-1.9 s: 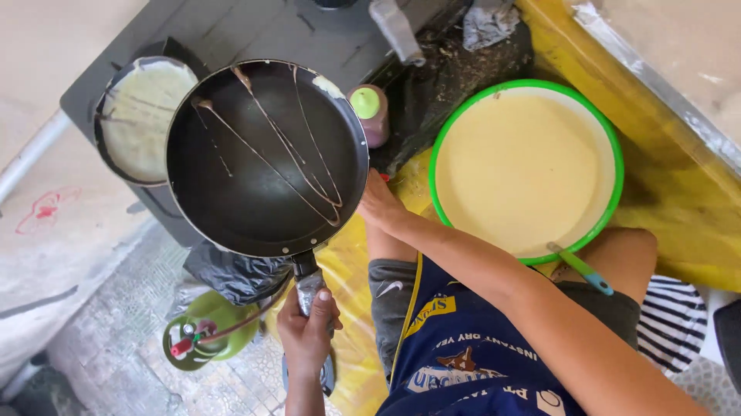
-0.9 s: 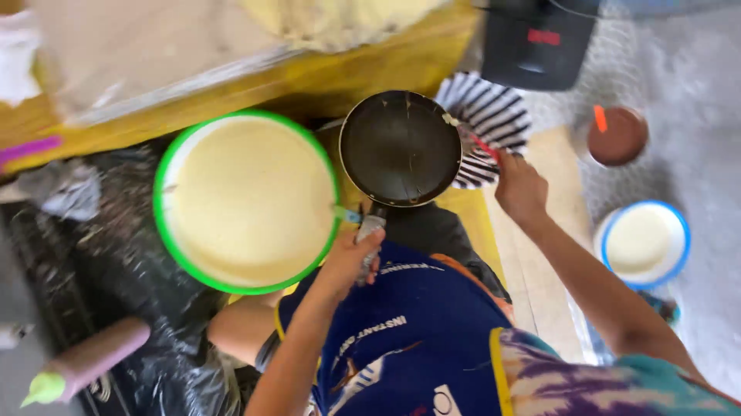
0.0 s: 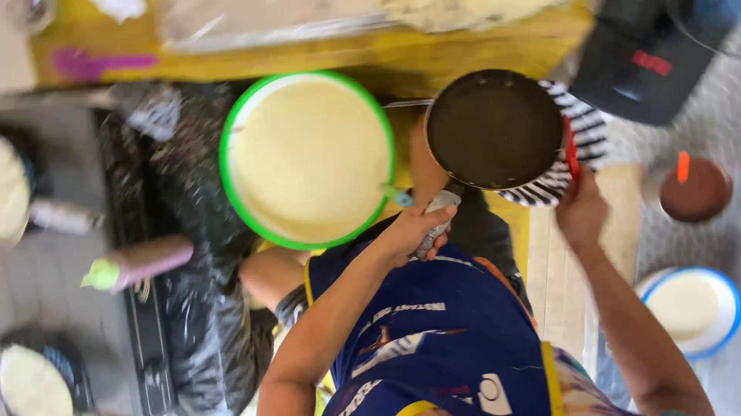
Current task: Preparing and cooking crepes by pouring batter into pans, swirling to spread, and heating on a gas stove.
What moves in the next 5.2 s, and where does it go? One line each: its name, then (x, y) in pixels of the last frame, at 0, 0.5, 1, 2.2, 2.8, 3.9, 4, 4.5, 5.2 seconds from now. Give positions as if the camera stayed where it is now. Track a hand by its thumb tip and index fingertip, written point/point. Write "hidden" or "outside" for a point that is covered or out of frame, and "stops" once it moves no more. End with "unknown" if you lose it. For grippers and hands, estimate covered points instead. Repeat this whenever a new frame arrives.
black frying pan with wrapped handle: (494, 129) (96, 319) (188, 320) (235, 199) (209, 194) (267, 200) (269, 200) (279, 175) (251, 189)
red plastic spatula: (571, 153) (233, 186) (167, 196) stops
ladle with green handle: (395, 194) (395, 194) hidden (342, 148) (244, 164) (289, 169) (293, 169) (310, 147) (351, 149)
left hand: (456, 207)/(445, 228) (234, 401)/(255, 402) (280, 378)/(293, 377) (267, 265)/(255, 293) (243, 251)/(257, 270) (279, 243)/(290, 266) (286, 248)/(290, 271) (314, 263)/(323, 273) (278, 268)/(255, 293)
right hand: (572, 183)/(579, 163) (264, 180)/(244, 177) (286, 195)/(274, 176) (413, 131)/(400, 102) (354, 141)/(316, 130) (381, 172)/(365, 140) (384, 173)/(368, 142) (429, 161)/(398, 125) (416, 157)/(415, 130)

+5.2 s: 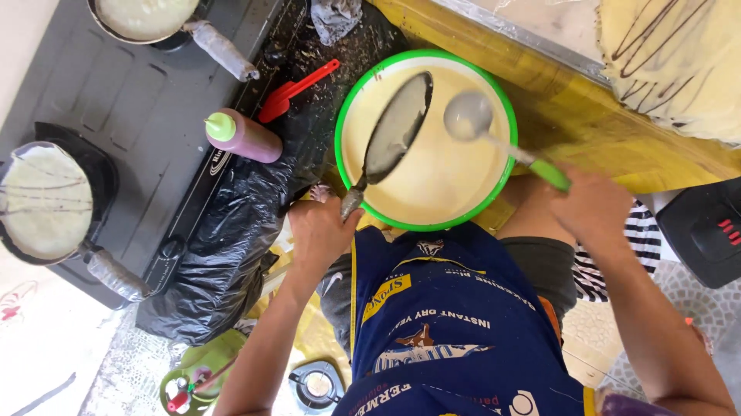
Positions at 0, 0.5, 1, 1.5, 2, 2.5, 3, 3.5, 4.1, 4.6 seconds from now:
black frying pan with wrapped handle: (397, 128) (423, 128) (411, 137) (403, 148) (257, 62) (31, 217) (49, 204) stops
black frying pan with wrapped handle: (45, 203) (45, 203) (45, 203) (45, 203) outside (267, 96) (649, 59) (716, 16) (253, 84) (158, 261)
ladle with green handle: (507, 148) (485, 188) (479, 203) (485, 207) (490, 210) (496, 214) stops
left hand: (364, 212)/(332, 223) (354, 207)/(327, 206) (363, 209)/(346, 217) (371, 219)/(372, 215) (222, 208)/(237, 210) (112, 253)/(142, 257) (131, 304)/(184, 284) (250, 260)/(290, 267) (418, 244)/(389, 216) (271, 338)/(269, 338)
right hand: (550, 187)/(555, 165) (510, 210)/(514, 211) (494, 216)/(505, 213) (247, 262)/(247, 253) (8, 290)/(42, 287) (392, 206)/(356, 193) (598, 215)/(601, 213) (718, 154)/outside (397, 197)/(386, 239) (233, 168)/(250, 113)

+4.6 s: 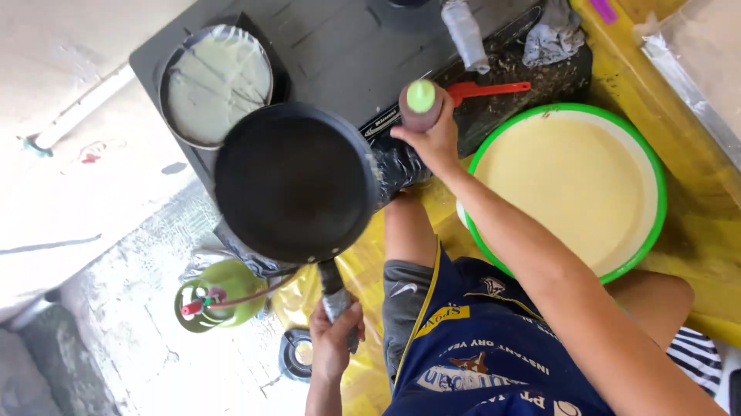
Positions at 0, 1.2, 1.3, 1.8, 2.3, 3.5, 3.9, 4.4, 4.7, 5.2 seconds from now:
black frying pan with wrapped handle: (295, 184) (521, 194) (467, 166) (218, 176) (497, 181) (523, 148) (533, 171) (588, 130) (599, 208) (627, 220)
ladle with green handle: (602, 294) (602, 294) (602, 294) (602, 294) (595, 273) (654, 203) (682, 187) (688, 232) (699, 223) outside
chocolate squeeze bottle with green cap: (421, 106) (653, 223) (613, 165) (373, 144) stops
left hand: (360, 306)/(356, 305) (471, 290)/(455, 304) (437, 283)/(424, 300) (338, 324)/(338, 317) (455, 267)/(434, 283) (482, 209)/(469, 233) (471, 250)/(479, 273) (530, 253)/(524, 268) (539, 238)/(520, 259) (536, 296)/(512, 299)
right hand: (392, 131)/(433, 88) (610, 230)/(652, 185) (581, 177)/(624, 132) (367, 186)/(396, 114) (606, 296)/(610, 309) outside/(721, 249) outside outside outside outside

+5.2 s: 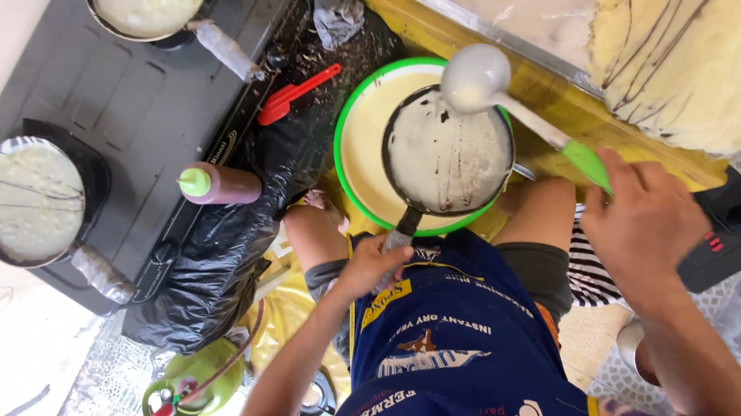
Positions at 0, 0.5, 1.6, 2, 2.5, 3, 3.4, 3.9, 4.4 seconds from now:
black frying pan with wrapped handle: (448, 150) (469, 141) (466, 80) (487, 103) (383, 131) (437, 129) (392, 139) (328, 76) outside
black frying pan with wrapped handle: (147, 10) (147, 10) (147, 10) (147, 10) (147, 10) (147, 10) (147, 10) outside outside
ladle with green handle: (533, 121) (528, 96) (582, 135) (640, 42) (516, 160) (487, 197) (483, 203) (491, 207) (499, 212)
left hand: (412, 250)/(400, 262) (448, 258)/(441, 266) (431, 241)/(416, 250) (435, 260)/(422, 265) (375, 230)/(351, 256) (384, 207)/(369, 222) (388, 218)/(381, 237) (349, 180)/(355, 196) (208, 47)/(231, 65)
right hand: (613, 185)/(603, 150) (632, 155)/(606, 122) (715, 210)/(704, 172) outside/(731, 110) (563, 192)/(563, 175) (519, 216)/(507, 201) (490, 210)/(495, 186) (189, 36)/(198, 59) (495, 69)/(461, 73)

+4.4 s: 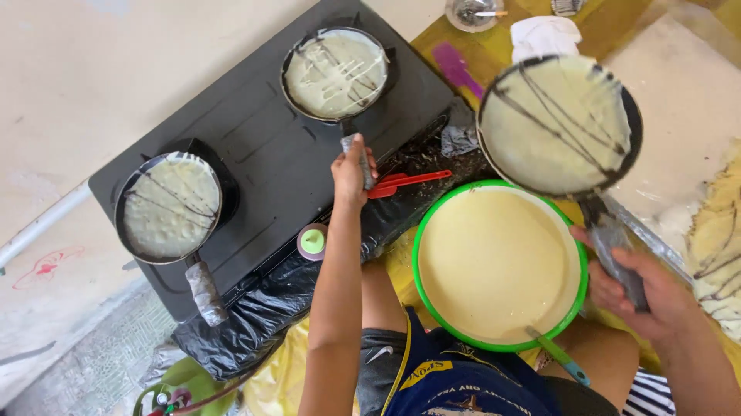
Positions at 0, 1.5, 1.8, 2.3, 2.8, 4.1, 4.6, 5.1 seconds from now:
black frying pan with wrapped handle: (335, 74) (334, 93) stops
black frying pan with wrapped handle: (559, 126) outside (597, 172) (201, 284) (320, 283) (117, 312) (289, 233) (625, 327)
red plastic spatula: (405, 181) (405, 181) (405, 181) (405, 181) (405, 181) (405, 181) (409, 190) (647, 378)
chocolate squeeze bottle with green cap: (314, 243) (314, 243) (314, 243) (314, 243) (411, 259) (324, 246) (320, 243) (316, 239)
left hand: (359, 136)/(369, 152) (491, 339)/(464, 351) (547, 351)/(525, 292) (281, 391)/(298, 381) (343, 380)/(336, 399) (227, 414)/outside (310, 368)/(309, 374) (519, 373)/(499, 383)
right hand: (611, 252)/(571, 235) outside (568, 310)/(568, 294) (344, 278)/(363, 237) (390, 287)/(413, 227) (319, 271)/(322, 228) (412, 190)/(405, 179) (642, 395)/(646, 377)

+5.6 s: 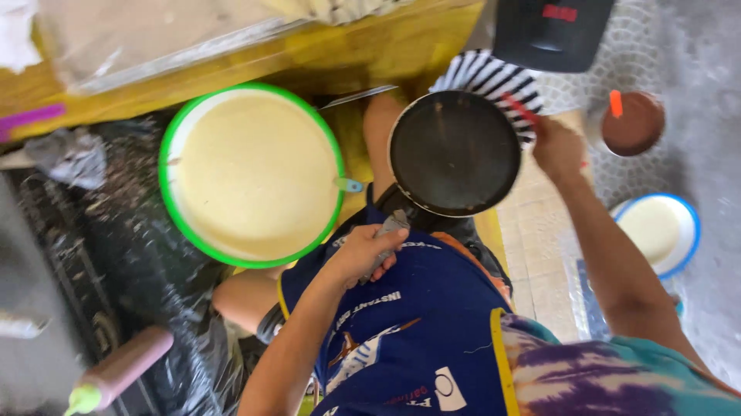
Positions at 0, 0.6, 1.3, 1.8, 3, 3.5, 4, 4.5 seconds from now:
black frying pan with wrapped handle: (454, 153) (118, 347) (176, 277) (185, 236) (152, 220) (218, 213) (242, 186) (216, 183)
red plastic spatula: (524, 112) (227, 191) (132, 264) stops
ladle with green handle: (347, 185) (342, 184) (335, 182) (292, 120) (161, 217) (233, 175) (265, 136) (276, 167)
left hand: (408, 231)/(397, 249) outside (253, 340)/(265, 359) (240, 307)/(242, 334) (255, 274)/(270, 277) (235, 265)/(256, 282) (278, 277)/(287, 289) (258, 276)/(276, 283)
right hand: (539, 126)/(537, 124) (219, 219)/(212, 226) (348, 170)/(358, 176) (342, 95)/(322, 86) (241, 189)/(203, 195) (308, 167)/(280, 144) (353, 148)/(326, 117) (353, 166)/(328, 142)

